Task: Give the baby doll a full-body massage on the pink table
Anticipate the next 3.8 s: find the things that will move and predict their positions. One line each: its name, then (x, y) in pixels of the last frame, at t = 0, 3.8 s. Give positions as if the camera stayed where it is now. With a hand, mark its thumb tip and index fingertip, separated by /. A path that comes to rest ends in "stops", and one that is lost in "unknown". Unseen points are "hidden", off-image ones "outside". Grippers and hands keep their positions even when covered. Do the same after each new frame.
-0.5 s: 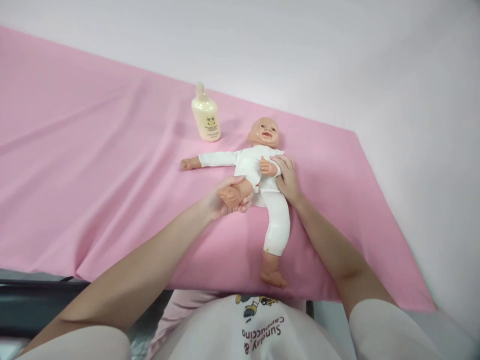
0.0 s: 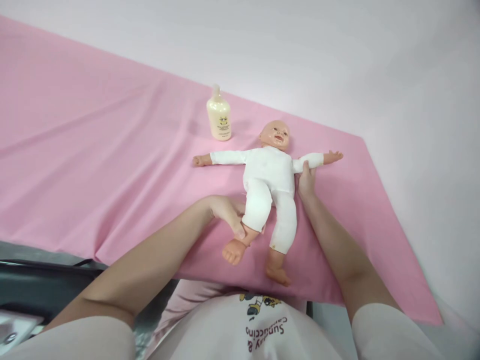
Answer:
baby doll in white outfit: (270, 177) (269, 166)
left hand: (240, 245)/(258, 235) (230, 210)/(253, 224)

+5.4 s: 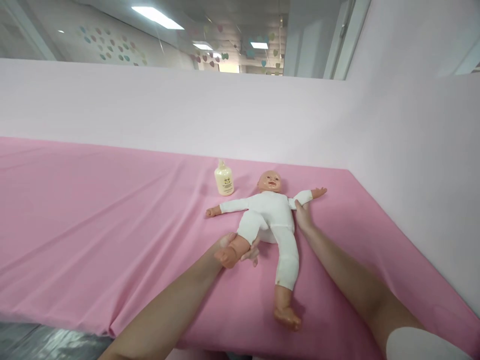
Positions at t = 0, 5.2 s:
left hand: (232, 234)/(248, 249) (240, 248)/(253, 260)

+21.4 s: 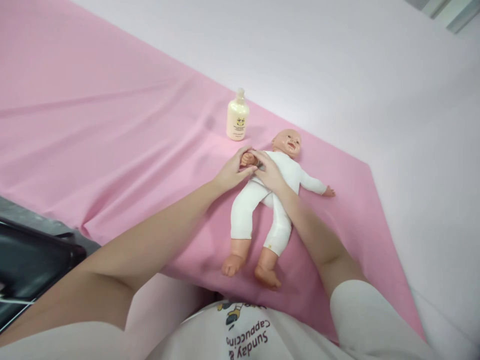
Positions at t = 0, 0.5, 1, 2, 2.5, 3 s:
left hand: (256, 168)/(253, 148) (254, 169)/(252, 151) (254, 160)/(253, 161) (252, 174)/(253, 146) (248, 171)/(255, 158) (253, 165)/(257, 160)
right hand: (251, 169)/(244, 153) (248, 159)/(242, 156) (253, 164)/(244, 155) (250, 162)/(245, 154) (244, 167)/(239, 157) (251, 160)/(241, 160)

